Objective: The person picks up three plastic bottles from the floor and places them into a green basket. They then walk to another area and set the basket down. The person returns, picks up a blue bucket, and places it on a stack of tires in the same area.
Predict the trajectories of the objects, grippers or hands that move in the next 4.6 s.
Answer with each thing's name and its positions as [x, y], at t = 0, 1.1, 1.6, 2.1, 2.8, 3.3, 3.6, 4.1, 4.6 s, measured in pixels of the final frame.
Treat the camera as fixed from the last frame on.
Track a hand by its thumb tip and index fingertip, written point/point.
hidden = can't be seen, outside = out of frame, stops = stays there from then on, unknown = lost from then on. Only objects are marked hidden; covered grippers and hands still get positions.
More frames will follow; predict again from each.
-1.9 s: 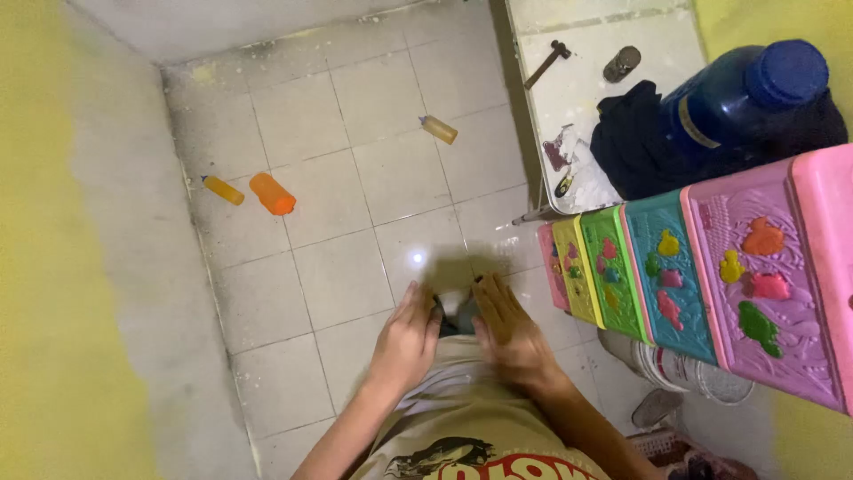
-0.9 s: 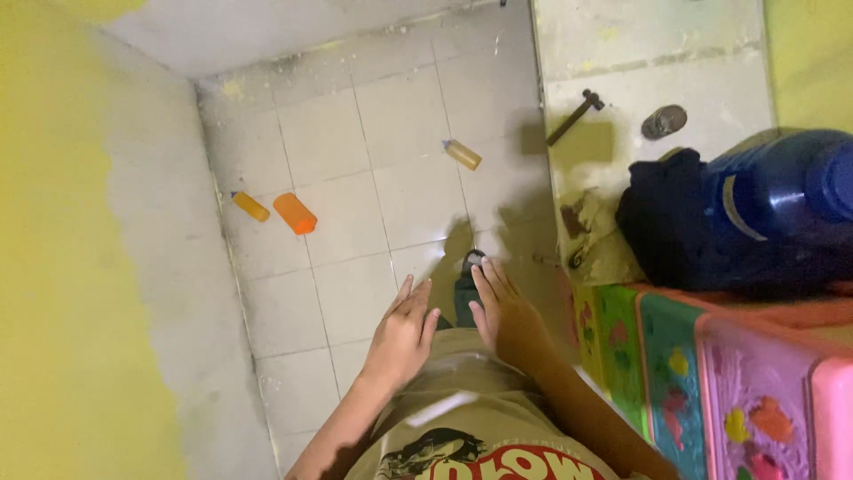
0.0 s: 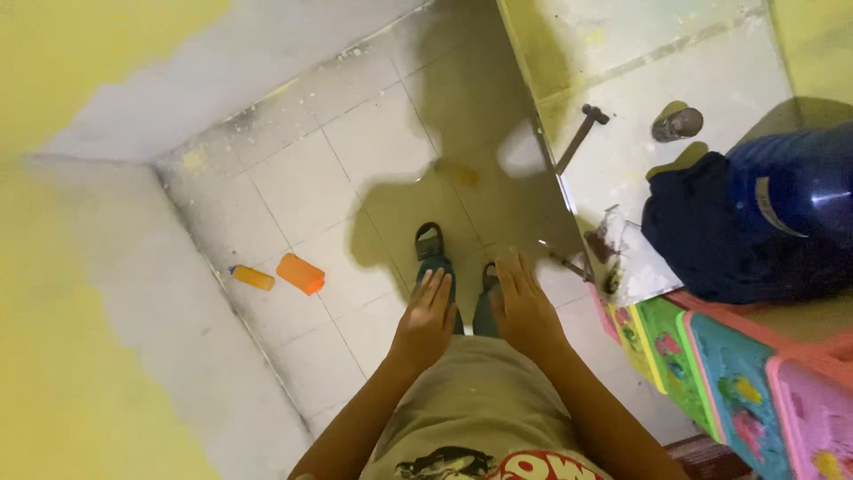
pale translucent squeeze bottle with lilac nozzle: [457, 173] [457, 173] [457, 173] [457, 173] [450, 176] [432, 181] [422, 202] [414, 241] [391, 309]
left hand: [453, 306]/[446, 275] [450, 224]/[450, 206] [456, 205]/[453, 187] [455, 202]/[453, 182] [455, 185]/[451, 187] [438, 188]/[427, 191] [430, 204]/[421, 203] [413, 239]/[408, 235] [382, 306]/[379, 298]
right hand: [494, 297]/[500, 260] [462, 219]/[467, 202] [462, 199]/[460, 181] [461, 199]/[456, 191] [460, 201]/[455, 190] [452, 205]/[451, 195] [450, 219]/[450, 206] [460, 254]/[455, 231] [442, 294]/[425, 267]

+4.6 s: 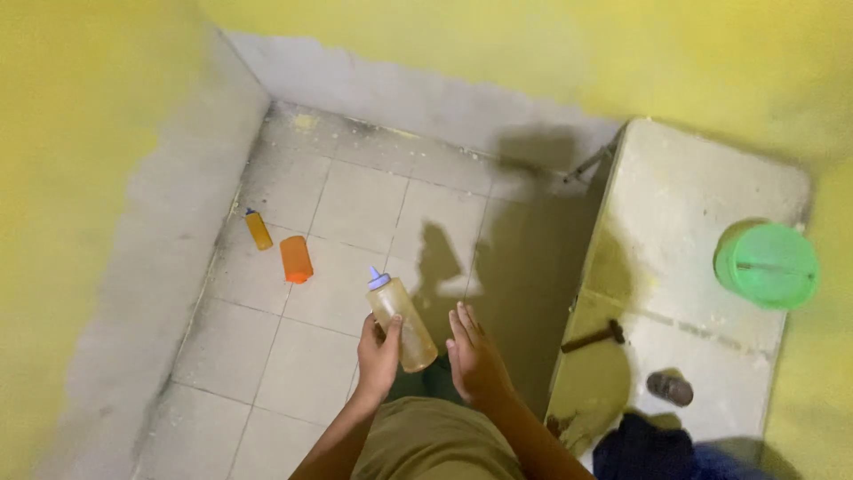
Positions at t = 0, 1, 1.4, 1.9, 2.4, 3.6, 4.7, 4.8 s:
pale translucent squeeze bottle with lilac nozzle: [401, 323] [269, 339] [240, 337] [217, 292] [253, 296] [303, 277] [301, 282] [296, 280]
left hand: [396, 316]/[393, 310] [256, 332]/[269, 324] [231, 331]/[245, 331] [211, 291]/[222, 302] [246, 296]/[255, 305] [294, 279]/[308, 282] [294, 284]/[305, 283] [288, 282]/[300, 282]
right hand: [450, 343]/[453, 314] [298, 344]/[292, 309] [257, 332]/[246, 299] [243, 273]/[217, 244] [263, 267]/[241, 248] [301, 248]/[287, 248] [317, 260]/[306, 242] [309, 259]/[302, 240]

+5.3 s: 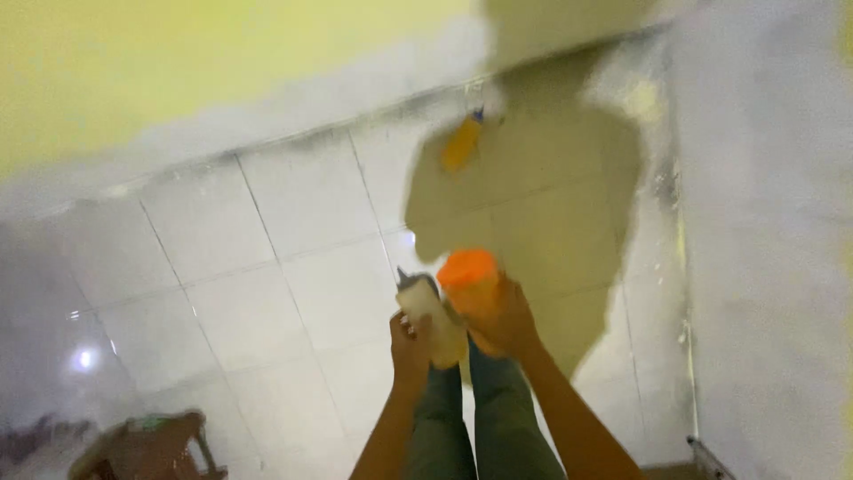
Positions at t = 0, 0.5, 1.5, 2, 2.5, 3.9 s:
pale translucent squeeze bottle with lilac nozzle: [431, 320] [412, 404] outside outside outside outside
orange plastic bottle with lid and handle: [476, 296] [483, 376] outside outside outside outside
left hand: [427, 319]/[412, 311] [415, 376]/[393, 351] outside outside outside outside
right hand: [459, 306]/[493, 268] [466, 387]/[518, 340] outside outside outside outside

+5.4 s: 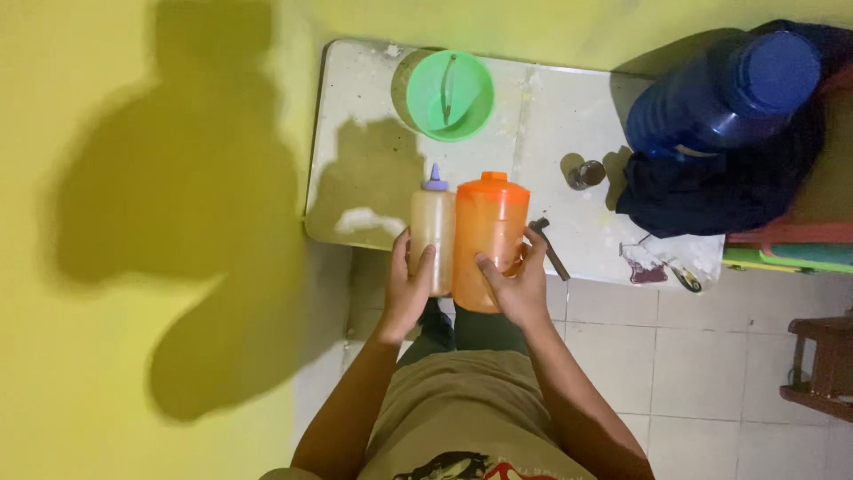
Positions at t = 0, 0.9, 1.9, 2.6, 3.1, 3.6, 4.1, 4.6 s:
pale translucent squeeze bottle with lilac nozzle: [432, 237] [431, 111] [416, 89] [416, 89] hidden hidden hidden hidden
orange plastic bottle with lid and handle: [489, 244] [469, 127] [459, 97] stops
left hand: [430, 248]/[414, 225] [435, 127]/[419, 130] [422, 155]/[409, 134] [449, 194]/[455, 160] [494, 244]/[508, 210] [571, 322]/[599, 294] [645, 416]/[678, 393] [682, 462]/[714, 457]
right hand: [478, 256]/[519, 226] [470, 124]/[494, 127] [462, 149]/[470, 121] [484, 210]/[505, 178] [526, 266]/[559, 237] [596, 360]/[637, 342] [650, 452]/[699, 451] outside

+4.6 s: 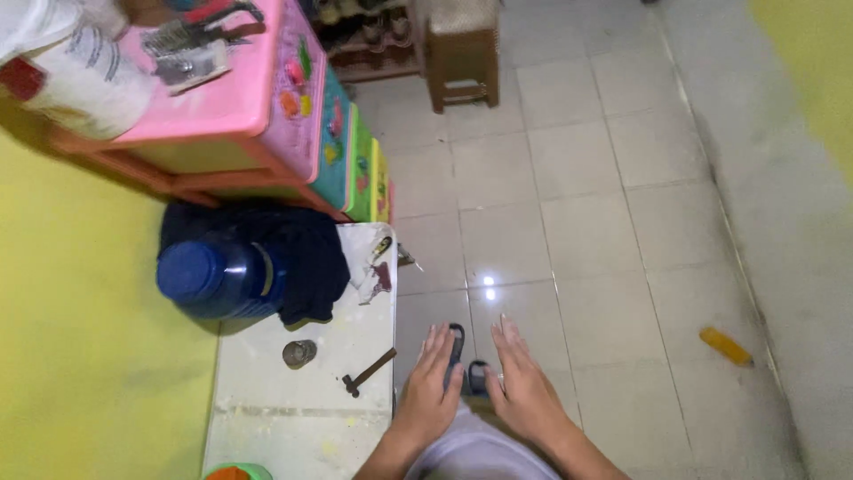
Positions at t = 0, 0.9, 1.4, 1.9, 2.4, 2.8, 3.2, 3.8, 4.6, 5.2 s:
left hand: [456, 366]/[450, 331] [491, 311]/[509, 281] [552, 325]/[578, 301] [657, 349]/[685, 328] [725, 366]/[756, 351] [788, 335]/[814, 326] [797, 322]/[824, 320] [787, 348]/[809, 342] [677, 324]/[695, 325] [679, 333]/[691, 330]
right hand: [489, 369]/[496, 325] [508, 344]/[543, 318] [565, 365]/[617, 349] [672, 390]/[724, 383] [734, 411]/[785, 412] [775, 369]/[827, 379] [809, 350]/outside [789, 364]/[819, 371] [689, 355]/[710, 348] unknown

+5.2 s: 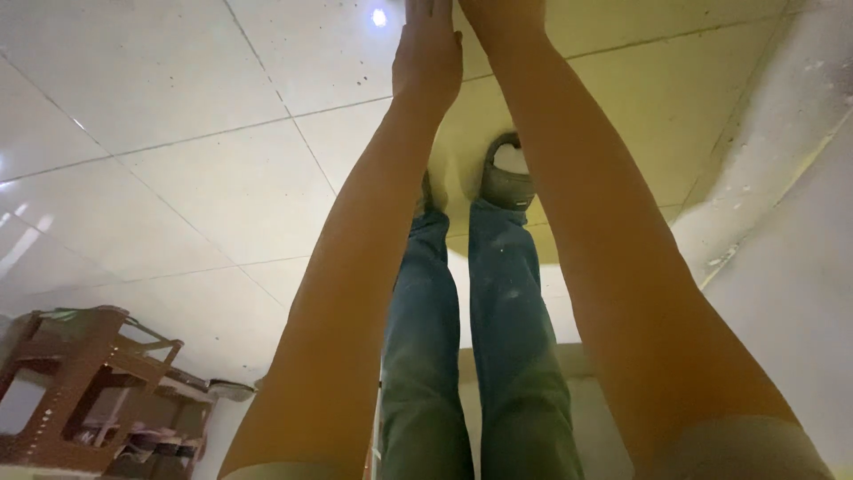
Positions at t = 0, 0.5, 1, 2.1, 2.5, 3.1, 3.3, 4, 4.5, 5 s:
yellow squeeze bottle with blue nozzle: hidden [458, 7] [523, 180] outside outside outside outside outside outside outside
left hand: [456, 41]/outside [447, 72]/[424, 5] [454, 192]/[457, 135] outside outside outside outside outside outside outside

